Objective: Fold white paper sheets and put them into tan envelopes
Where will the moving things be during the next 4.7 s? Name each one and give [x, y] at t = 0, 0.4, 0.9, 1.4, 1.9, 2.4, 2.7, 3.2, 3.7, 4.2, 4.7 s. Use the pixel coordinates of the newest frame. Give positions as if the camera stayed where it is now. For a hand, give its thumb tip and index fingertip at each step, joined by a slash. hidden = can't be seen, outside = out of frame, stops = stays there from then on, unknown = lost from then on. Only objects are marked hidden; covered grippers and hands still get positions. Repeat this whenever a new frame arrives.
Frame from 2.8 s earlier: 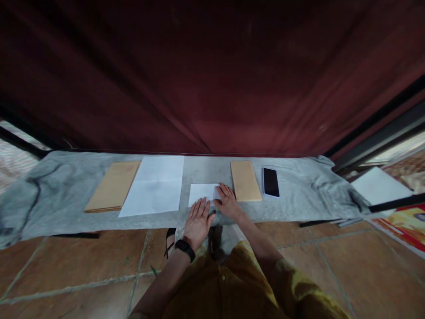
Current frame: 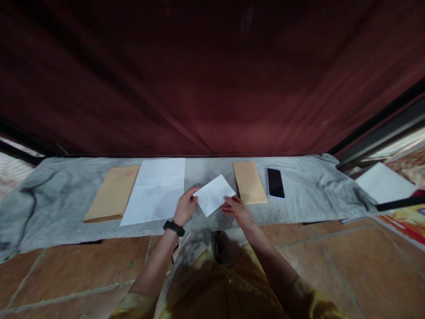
left hand: [198, 198]/[202, 190] [196, 193]/[198, 184] [210, 220]/[211, 208] [210, 219]/[212, 208] [210, 222]/[209, 210] [214, 222]/[210, 209] [221, 219]/[216, 205] [215, 222]/[210, 208] [215, 222]/[211, 208] [216, 223]/[210, 208] [214, 218]/[209, 205]
right hand: [224, 198]/[226, 201] [221, 199]/[222, 203] [221, 202]/[221, 206] [204, 203]/[194, 201] [207, 206]/[200, 201] [224, 212]/[219, 203] [227, 213]/[222, 202] [226, 214]/[223, 202] [218, 202]/[217, 193] stops

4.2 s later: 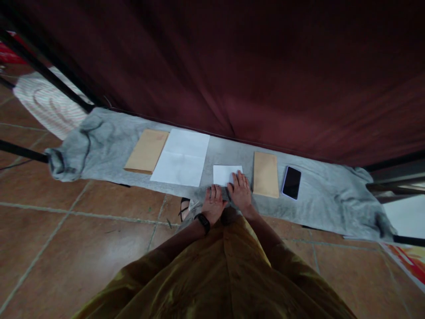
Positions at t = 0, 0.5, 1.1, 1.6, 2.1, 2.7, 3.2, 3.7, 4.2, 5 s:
left hand: [226, 201]/[223, 187] [225, 197]/[223, 184] [226, 184]/[227, 174] [218, 182]/[217, 171] [215, 179]/[213, 169] [220, 173]/[222, 168] [220, 173]/[219, 170] [220, 174]/[220, 173] [218, 177]/[218, 168] [217, 175]/[220, 169]
right hand: [230, 185]/[234, 175] [229, 185]/[233, 175] [230, 184]/[233, 174] [230, 184]/[233, 174] [235, 179]/[239, 169] [241, 181]/[240, 178] [242, 176]/[241, 176] [236, 182]/[241, 169] [230, 187]/[228, 178] [231, 181]/[227, 173]

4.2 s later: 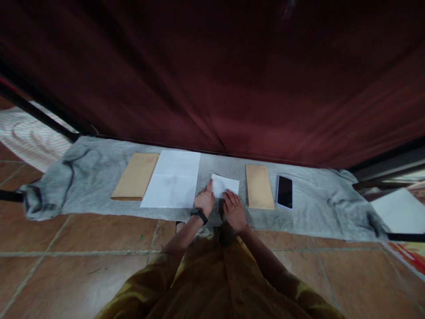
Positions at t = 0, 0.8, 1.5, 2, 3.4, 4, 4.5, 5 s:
left hand: [213, 194]/[212, 185] [212, 192]/[214, 186] [211, 194]/[211, 188] [211, 193]/[211, 187] [222, 205]/[221, 195] [218, 209]/[219, 197] stops
right hand: [226, 204]/[223, 195] [226, 197]/[222, 189] [230, 194]/[226, 186] [227, 197]/[224, 189] [212, 188]/[208, 184] [214, 185]/[209, 180] [214, 177]/[212, 179] [213, 184]/[212, 178]

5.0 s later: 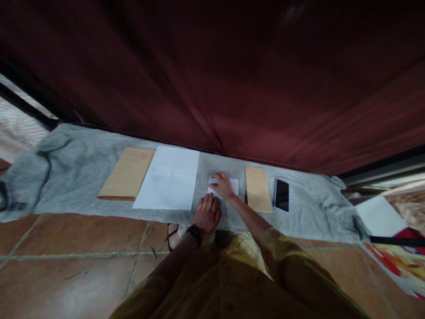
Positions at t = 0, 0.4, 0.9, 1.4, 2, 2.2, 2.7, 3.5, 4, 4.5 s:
tan envelope: [127, 173] [127, 173] [127, 173] [127, 173] [127, 173] [127, 173] [127, 173] [130, 171] [125, 169] [124, 156]
left hand: [217, 212]/[217, 199] [217, 212]/[217, 199] [217, 211]/[217, 199] [217, 211]/[217, 199] [217, 211]/[217, 198] [219, 210]/[217, 198] [223, 213]/[222, 198] [130, 181]/[106, 176] [123, 181]/[99, 176] [103, 167]/[107, 167]
right hand: [211, 185]/[211, 179] [211, 177]/[212, 178] [214, 184]/[211, 183] [223, 209]/[220, 199] [230, 211]/[231, 199] stops

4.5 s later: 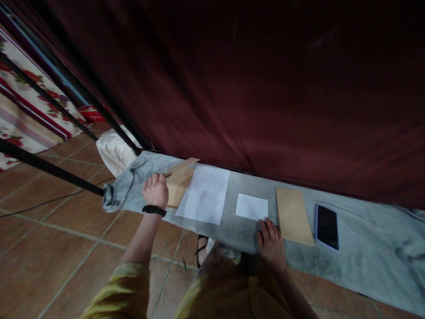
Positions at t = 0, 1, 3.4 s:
tan envelope: [176, 173] [218, 200] [238, 227]
left hand: [164, 180]/[166, 180] [221, 210]/[219, 205] [238, 244]/[248, 216]
right hand: [259, 235]/[261, 221] [243, 222]/[237, 217] unknown

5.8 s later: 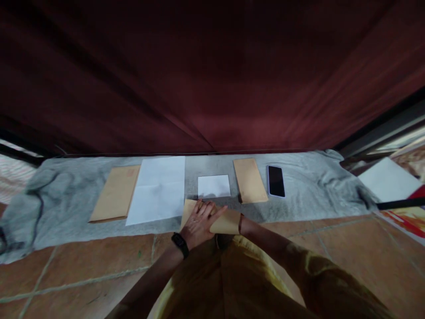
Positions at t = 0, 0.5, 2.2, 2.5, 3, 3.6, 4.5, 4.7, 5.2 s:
folded white paper: [214, 186] [214, 186] hidden [218, 190] [224, 199] [224, 208] [223, 208] [221, 209] [218, 211]
tan envelope: [211, 218] [190, 211] [172, 204] [170, 205] [176, 204] [178, 207] [185, 208] [187, 208] [191, 209]
left hand: [214, 230]/[226, 208] [194, 221]/[199, 196] [178, 215]/[168, 190] [177, 216]/[167, 190] [181, 218]/[171, 189] [183, 218]/[187, 193] [190, 222]/[195, 195] [191, 223]/[196, 195] [195, 224]/[201, 196]

